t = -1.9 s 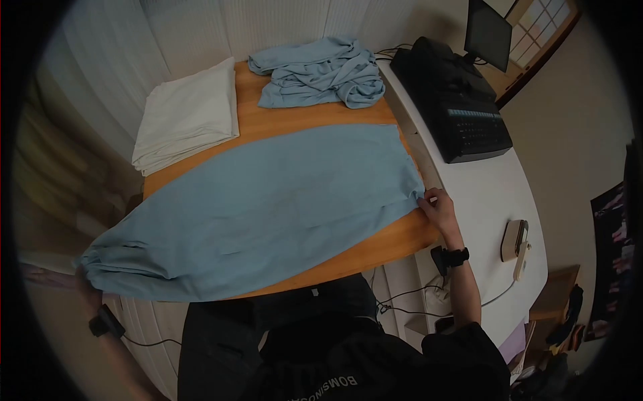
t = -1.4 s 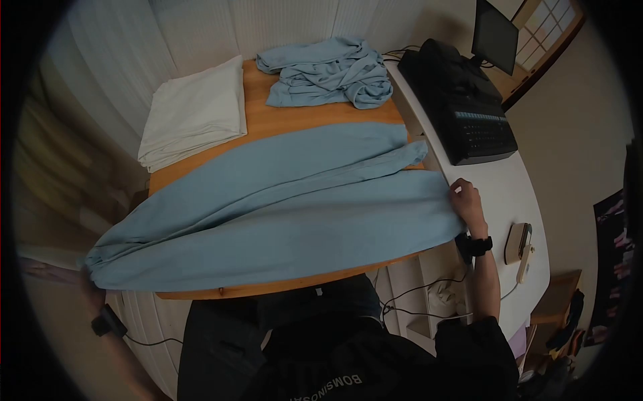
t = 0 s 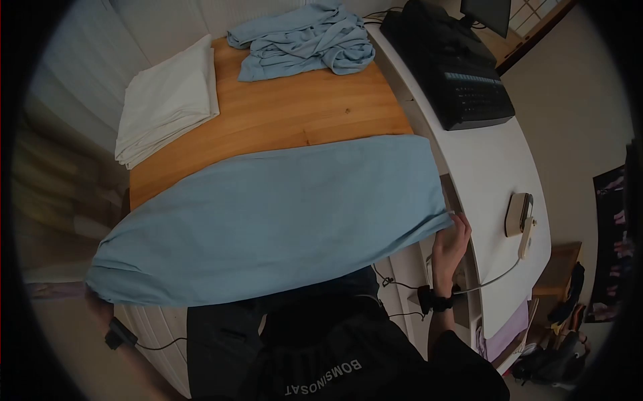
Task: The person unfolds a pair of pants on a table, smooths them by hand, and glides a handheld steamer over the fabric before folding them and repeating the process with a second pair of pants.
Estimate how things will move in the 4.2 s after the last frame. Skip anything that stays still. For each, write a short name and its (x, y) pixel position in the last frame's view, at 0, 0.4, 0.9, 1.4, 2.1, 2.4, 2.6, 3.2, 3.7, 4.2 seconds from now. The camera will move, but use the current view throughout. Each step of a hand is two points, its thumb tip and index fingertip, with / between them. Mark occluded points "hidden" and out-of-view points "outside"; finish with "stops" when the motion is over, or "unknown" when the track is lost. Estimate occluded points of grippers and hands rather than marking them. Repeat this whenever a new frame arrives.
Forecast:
light blue pants: (276, 221) (282, 218) (247, 221) (199, 152) (239, 200) (242, 197) (222, 205) (281, 185) (283, 188) (262, 192)
left hand: (85, 281)/(93, 271) (79, 279)/(87, 268) (58, 253)/(60, 240) (62, 264)/(65, 253) (120, 267)/(129, 261) (112, 267)/(118, 261) (70, 257)/(76, 247) (260, 222)/(247, 183) (254, 229)/(257, 192) (256, 242)/(241, 210)
right hand: (442, 232)/(450, 219) (430, 214)/(418, 212) (504, 99)/(496, 102) (487, 98)/(481, 97) (443, 167)/(440, 165) (441, 170)/(440, 168) (436, 170)/(437, 167) (438, 173)/(440, 169) (440, 171)/(437, 164) (428, 137)/(424, 128)

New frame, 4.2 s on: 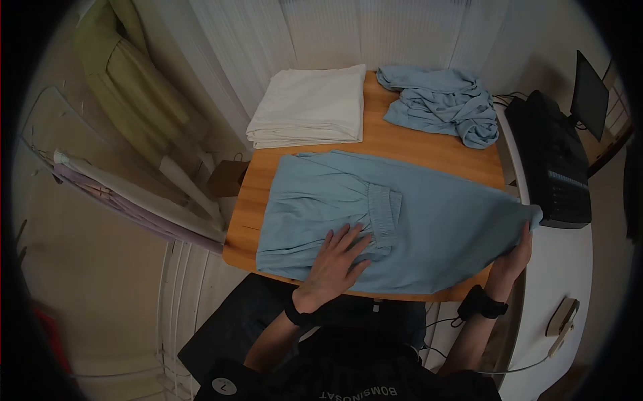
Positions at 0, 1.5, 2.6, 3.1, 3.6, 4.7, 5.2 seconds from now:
light blue pants: (382, 223) (326, 238) (315, 94) stops
light blue pants: (436, 99) (436, 99) (436, 99) (439, 95) (426, 67) (358, 231) (354, 233)
left hand: (365, 261)/(365, 230) (223, 203)/(227, 184) (244, 134)/(243, 133) (391, 178)/(390, 173) (417, 166)/(415, 164) (232, 215)/(228, 192) (213, 258)/(221, 241)
right hand: (523, 224)/(522, 216) (434, 204)/(437, 206) (403, 160)/(405, 163) (437, 110)/(441, 94) (452, 47)/(450, 46) (514, 244)/(525, 237) (395, 320)/(395, 304)

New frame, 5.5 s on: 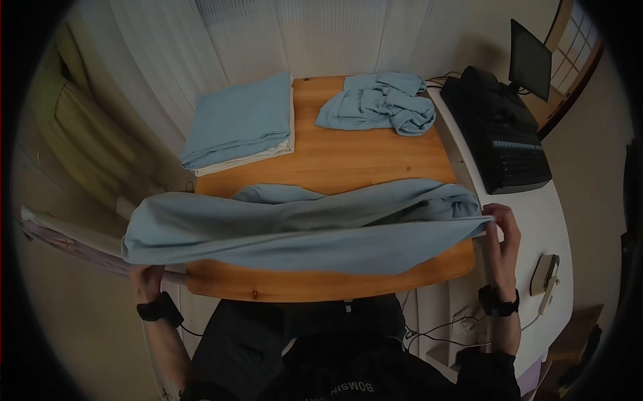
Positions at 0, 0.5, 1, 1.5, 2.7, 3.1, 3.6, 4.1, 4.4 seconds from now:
light blue pants: (311, 229) (313, 200) (328, 234) (322, 236) (309, 232) (311, 206) (327, 225) (320, 223) (315, 219)
left hand: (136, 263)/(140, 236) (117, 211)/(131, 194) (189, 265)/(174, 248) (227, 181)/(216, 178) (163, 179)/(158, 159) (94, 193)/(95, 182) (116, 179)/(118, 172) (163, 170)/(162, 170) (187, 184)/(188, 187)
right hand: (487, 224)/(486, 221) (520, 236)/(519, 233) (458, 279)/(460, 274) (427, 182)/(422, 174) (429, 159)/(427, 153) (526, 150)/(536, 154) (447, 146)/(456, 144) (424, 196)/(436, 178) (436, 161)/(448, 148)

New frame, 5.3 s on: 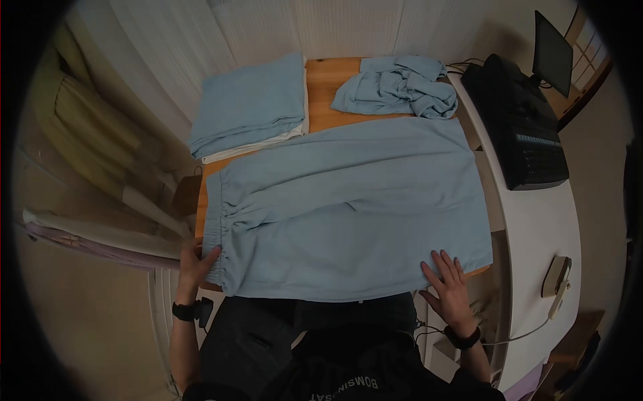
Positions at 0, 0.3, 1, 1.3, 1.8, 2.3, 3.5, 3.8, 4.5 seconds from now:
light blue pants: (350, 209) (353, 209) (358, 212) (360, 213) (339, 219) (328, 223) (363, 216) (354, 218) (334, 218)
cream handheld steamer: (558, 282) (558, 282) (558, 282) (559, 278) (557, 280) (260, 269) (291, 294) (420, 265) (409, 198)
left hand: (216, 244)/(210, 239) (199, 237)/(192, 227) (273, 253)/(265, 223) (212, 245)/(196, 231) (207, 266)/(199, 272) (198, 271)/(192, 262) (216, 227)/(213, 214) (202, 224)/(202, 217) (205, 229)/(204, 224)
right hand: (426, 287)/(426, 265) (435, 296)/(432, 287) (452, 250)/(455, 229) (550, 272)/(566, 266) (562, 302)/(556, 301) (281, 314)/(280, 311) (317, 331)/(314, 316) (436, 301)/(429, 295) (407, 243)/(404, 238)

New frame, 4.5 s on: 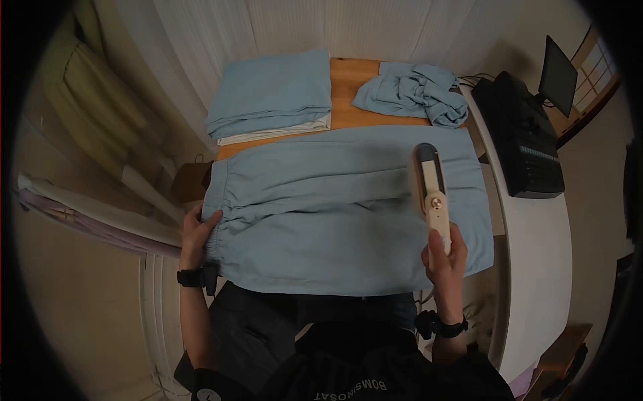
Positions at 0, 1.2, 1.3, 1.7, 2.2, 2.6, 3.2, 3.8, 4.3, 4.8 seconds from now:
light blue pants: (352, 209) (364, 200) (357, 199) (334, 204) (365, 207) (364, 208) (390, 203) (378, 199) (365, 201) (361, 204)
cream handheld steamer: (431, 190) (358, 199) (344, 213) (474, 165) (388, 170) (479, 158) (401, 255) (502, 239) (513, 256) (557, 281)
left hand: (220, 210)/(217, 205) (193, 190)/(187, 191) (175, 187)/(172, 190) (139, 182)/(131, 187) (202, 176)/(190, 169) (254, 215)/(237, 186) (317, 232)/(305, 188) (303, 223)/(293, 178) (326, 241)/(308, 196) (351, 239)/(332, 200)
right hand: (434, 228)/(427, 225) (373, 219)/(362, 222) (361, 231)/(352, 235) (479, 178)/(468, 184) (399, 178)/(387, 193) (484, 166)/(473, 172) (421, 283)/(409, 277) (502, 267)/(494, 268) (515, 293)/(512, 286) (557, 299)/(563, 288)

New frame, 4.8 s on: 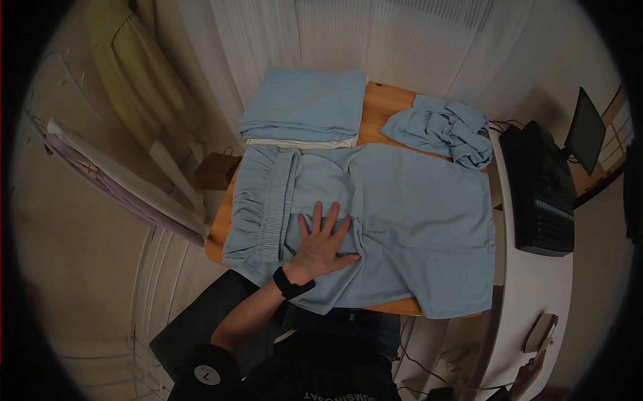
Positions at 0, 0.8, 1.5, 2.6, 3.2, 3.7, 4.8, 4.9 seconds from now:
light blue pants: (372, 229) (351, 224) (345, 232) (349, 225) (373, 238) (369, 240) (358, 247) (354, 233)
left hand: (355, 259)/(346, 220) (206, 207)/(209, 189) (210, 194)/(219, 192) (203, 190)/(203, 181) (202, 162)/(231, 162) (185, 158)/(198, 157) (180, 186)/(189, 188) (177, 171)/(186, 173)
right hand: (538, 355)/(546, 345) (446, 256)/(445, 242) (464, 199)/(457, 182) (491, 278)/(495, 272) (459, 312)/(462, 304) (473, 303)/(478, 298) (501, 290)/(498, 290) (522, 257)/(520, 260)

